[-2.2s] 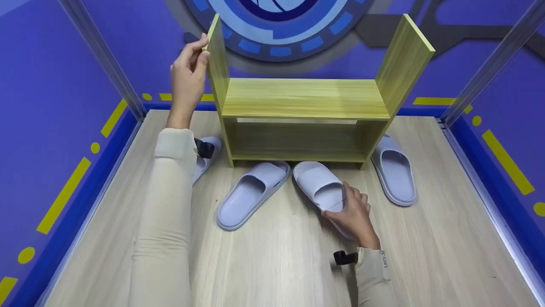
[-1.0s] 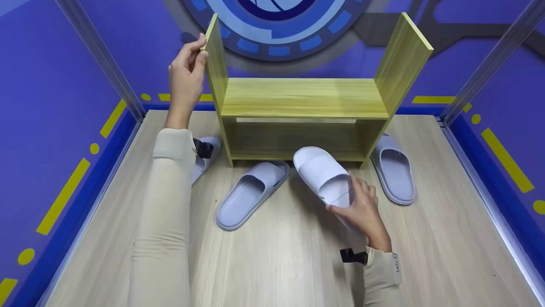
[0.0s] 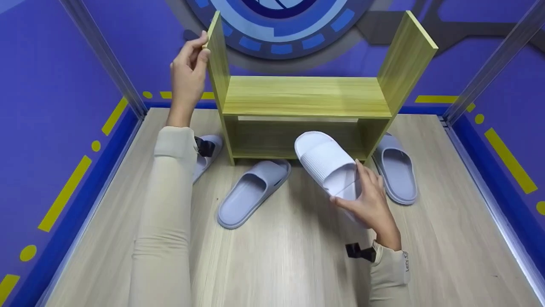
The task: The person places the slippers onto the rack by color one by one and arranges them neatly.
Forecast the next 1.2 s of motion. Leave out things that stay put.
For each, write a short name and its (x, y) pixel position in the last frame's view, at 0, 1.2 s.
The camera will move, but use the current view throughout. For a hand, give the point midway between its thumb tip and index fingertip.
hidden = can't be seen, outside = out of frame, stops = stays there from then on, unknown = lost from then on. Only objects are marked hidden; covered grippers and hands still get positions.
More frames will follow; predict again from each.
pale lavender slide slipper: (336, 176) (344, 150)
right hand: (348, 183) (355, 157)

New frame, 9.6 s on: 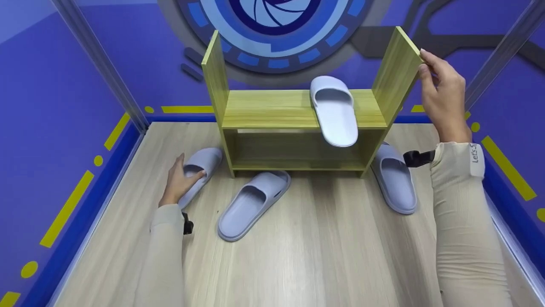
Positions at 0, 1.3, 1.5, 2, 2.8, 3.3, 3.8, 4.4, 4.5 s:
left hand: (197, 166) (195, 178) (195, 179) (196, 181) (193, 181) (190, 180) (192, 182) (191, 188) (191, 188)

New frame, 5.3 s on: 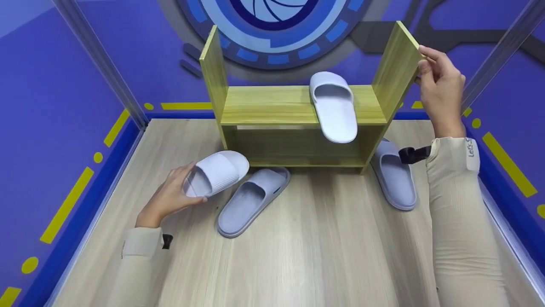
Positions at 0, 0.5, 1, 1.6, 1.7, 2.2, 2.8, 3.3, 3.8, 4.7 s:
pale lavender slide slipper: (201, 180) (210, 174) (223, 167) (234, 155) (237, 152) (248, 139) (256, 129) (261, 123) (262, 121) (267, 117)
left hand: (205, 184) (214, 177) (226, 170) (236, 158) (238, 155) (247, 142) (258, 129) (264, 123) (266, 119) (269, 115)

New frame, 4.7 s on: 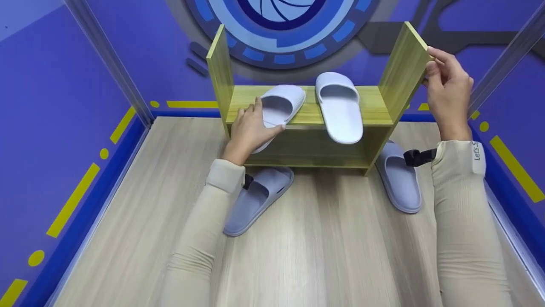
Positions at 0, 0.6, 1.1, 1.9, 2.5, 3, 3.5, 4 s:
pale lavender slide slipper: (272, 117) (274, 117) (275, 116) (278, 112) (282, 110) (285, 108) (287, 107) (290, 106)
left hand: (274, 115) (273, 115) (275, 115) (278, 113) (280, 113) (284, 112) (286, 112) (291, 111)

